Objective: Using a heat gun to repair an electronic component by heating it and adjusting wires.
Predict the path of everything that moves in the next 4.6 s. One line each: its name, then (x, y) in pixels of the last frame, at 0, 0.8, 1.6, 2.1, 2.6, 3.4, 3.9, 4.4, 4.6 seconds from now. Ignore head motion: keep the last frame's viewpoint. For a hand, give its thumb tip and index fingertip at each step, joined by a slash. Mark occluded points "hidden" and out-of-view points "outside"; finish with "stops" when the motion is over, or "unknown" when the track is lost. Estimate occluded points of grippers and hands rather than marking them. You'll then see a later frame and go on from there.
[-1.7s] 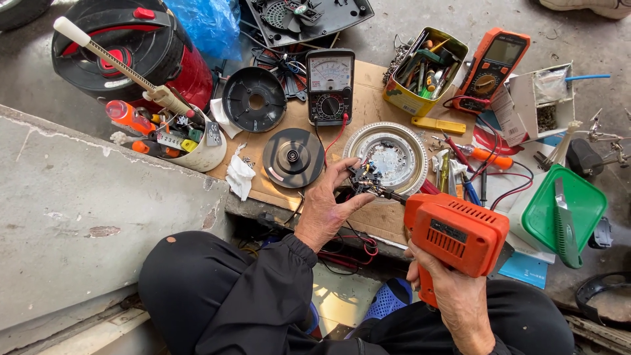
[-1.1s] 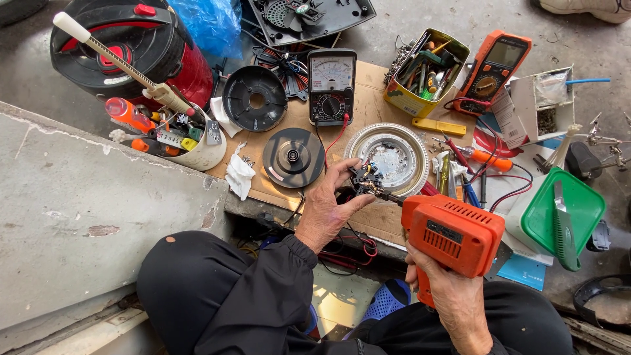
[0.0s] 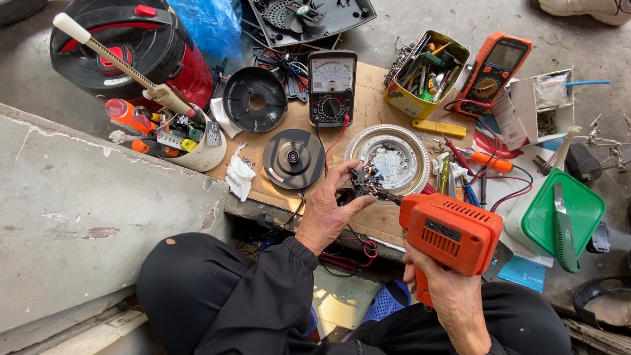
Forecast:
orange soldering gun: (449, 235) (448, 235) (460, 241) (455, 240) (456, 238) stops

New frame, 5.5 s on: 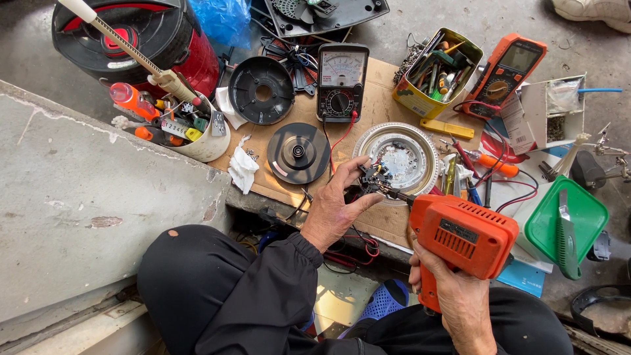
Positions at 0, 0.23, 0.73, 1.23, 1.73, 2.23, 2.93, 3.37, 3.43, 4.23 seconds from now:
orange soldering gun: (461, 237) (462, 239) (460, 238) (460, 237) (468, 238) (462, 238) (464, 237) (480, 237) (487, 236) outside
right hand: (419, 246)/(413, 251) (419, 246)/(414, 251) (418, 246)/(411, 249) (417, 245)/(413, 248) (423, 244)/(415, 249) (418, 244)/(414, 249) (419, 243)/(413, 246) (434, 237)/(426, 236) (439, 235)/(436, 226) (600, 141)/(598, 143)

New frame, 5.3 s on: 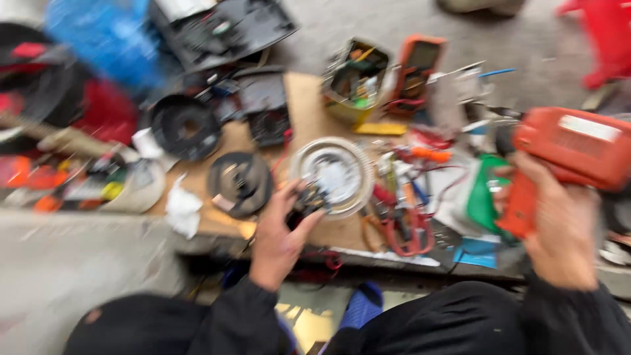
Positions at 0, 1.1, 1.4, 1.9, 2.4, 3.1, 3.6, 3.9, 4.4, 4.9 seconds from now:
orange soldering gun: (564, 158) (404, 243) (405, 242) (404, 241) (407, 242) (408, 242) (403, 241) (406, 242) (419, 238) (409, 242)
right hand: (517, 153)/(514, 162) (366, 259)/(363, 264) (367, 258)/(363, 262) (367, 258)/(363, 263) (368, 258)/(363, 262) (369, 259)/(365, 263) (366, 258)/(362, 263) (365, 257)/(361, 262) (377, 249)/(378, 233) (367, 257)/(366, 251)

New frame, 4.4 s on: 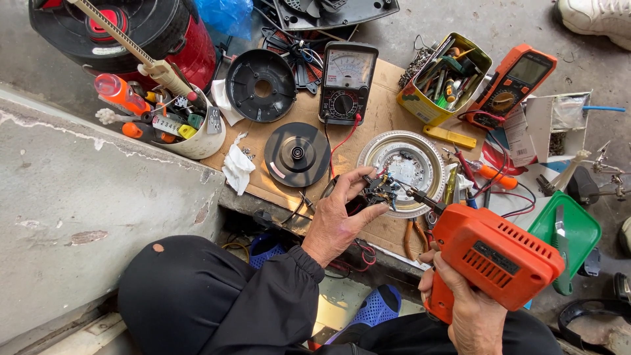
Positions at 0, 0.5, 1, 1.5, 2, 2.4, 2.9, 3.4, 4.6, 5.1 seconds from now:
orange soldering gun: (493, 258) (481, 260) (469, 263) (462, 264) (466, 264) (482, 264) (488, 266) (483, 266) outside outside
left hand: (385, 208)/(374, 171) (386, 210)/(375, 171) (387, 210)/(376, 172) (387, 211)/(377, 173) (387, 211)/(376, 173) (389, 209)/(373, 171) (390, 209)/(373, 170) (384, 207)/(376, 169) (397, 210)/(383, 173) (401, 217)/(390, 185)
right hand: (441, 257)/(444, 241) (430, 262)/(426, 256) (377, 198)/(379, 175) (414, 267)/(440, 232) (415, 269)/(445, 229) (430, 265)/(442, 239) (430, 268)/(442, 246) (428, 268)/(451, 232) outside outside

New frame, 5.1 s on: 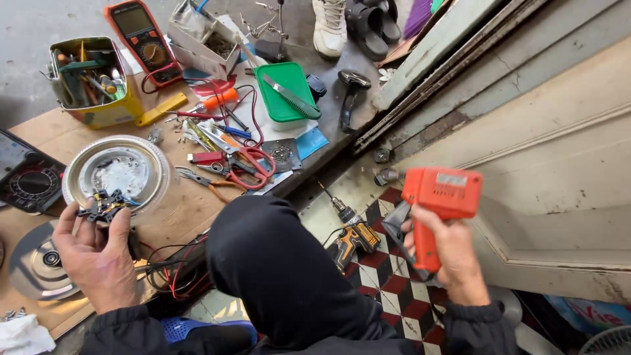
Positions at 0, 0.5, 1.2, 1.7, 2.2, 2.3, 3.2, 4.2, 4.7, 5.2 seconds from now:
orange soldering gun: (439, 200) (367, 200) (354, 202) hidden hidden hidden hidden hidden hidden hidden
small black electronic component with wires: (106, 208) (109, 210) (109, 213) (107, 217) (107, 217) (107, 217) (101, 216) (97, 220) (109, 216) (112, 212)
left hand: (125, 209)/(77, 204) (130, 214)/(79, 206) (123, 221)/(70, 208) outside (49, 228)/(48, 213) (31, 226)/(44, 217) (117, 254)/(57, 202) (112, 238)/(63, 220) (124, 239)/(79, 221) (127, 231)/(89, 218)
right hand: (412, 209)/(411, 199) (354, 193)/(351, 198) (361, 191)/(370, 198) (68, 157)/(96, 164) (102, 196)/(106, 204) (91, 193)/(94, 208) (96, 185)/(121, 212) (63, 178)/(81, 204) (79, 198)/(114, 223) (127, 233)/(145, 234)

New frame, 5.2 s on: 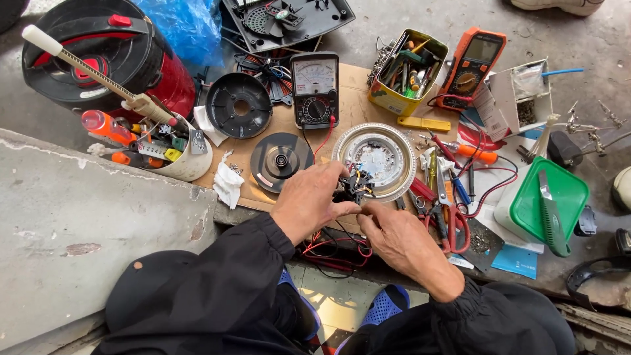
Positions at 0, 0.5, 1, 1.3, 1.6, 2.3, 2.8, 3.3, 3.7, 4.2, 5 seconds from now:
small black electronic component with wires: (357, 185) (358, 187) (359, 185) (358, 184) (358, 184) (358, 185) (357, 185) (357, 185) (358, 184) (365, 185) (376, 189)
left hand: (356, 211)/(345, 177) (351, 187)/(348, 181) (353, 189)/(346, 179) (354, 186)/(345, 178) (353, 186)/(345, 179) (352, 185)/(346, 182) (349, 184)/(343, 181) (355, 179)/(341, 180) (354, 179)/(343, 180) (357, 183)/(358, 177) (370, 190)/(369, 181)
right hand: (359, 216)/(360, 222) (357, 212)/(359, 222) (359, 211)/(360, 221) (357, 211)/(361, 221) (352, 211)/(361, 220) (352, 211)/(365, 223) (353, 210)/(364, 223) (353, 211)/(363, 221) (354, 210)/(364, 220) (363, 206)/(371, 221) (394, 192)/(378, 185)

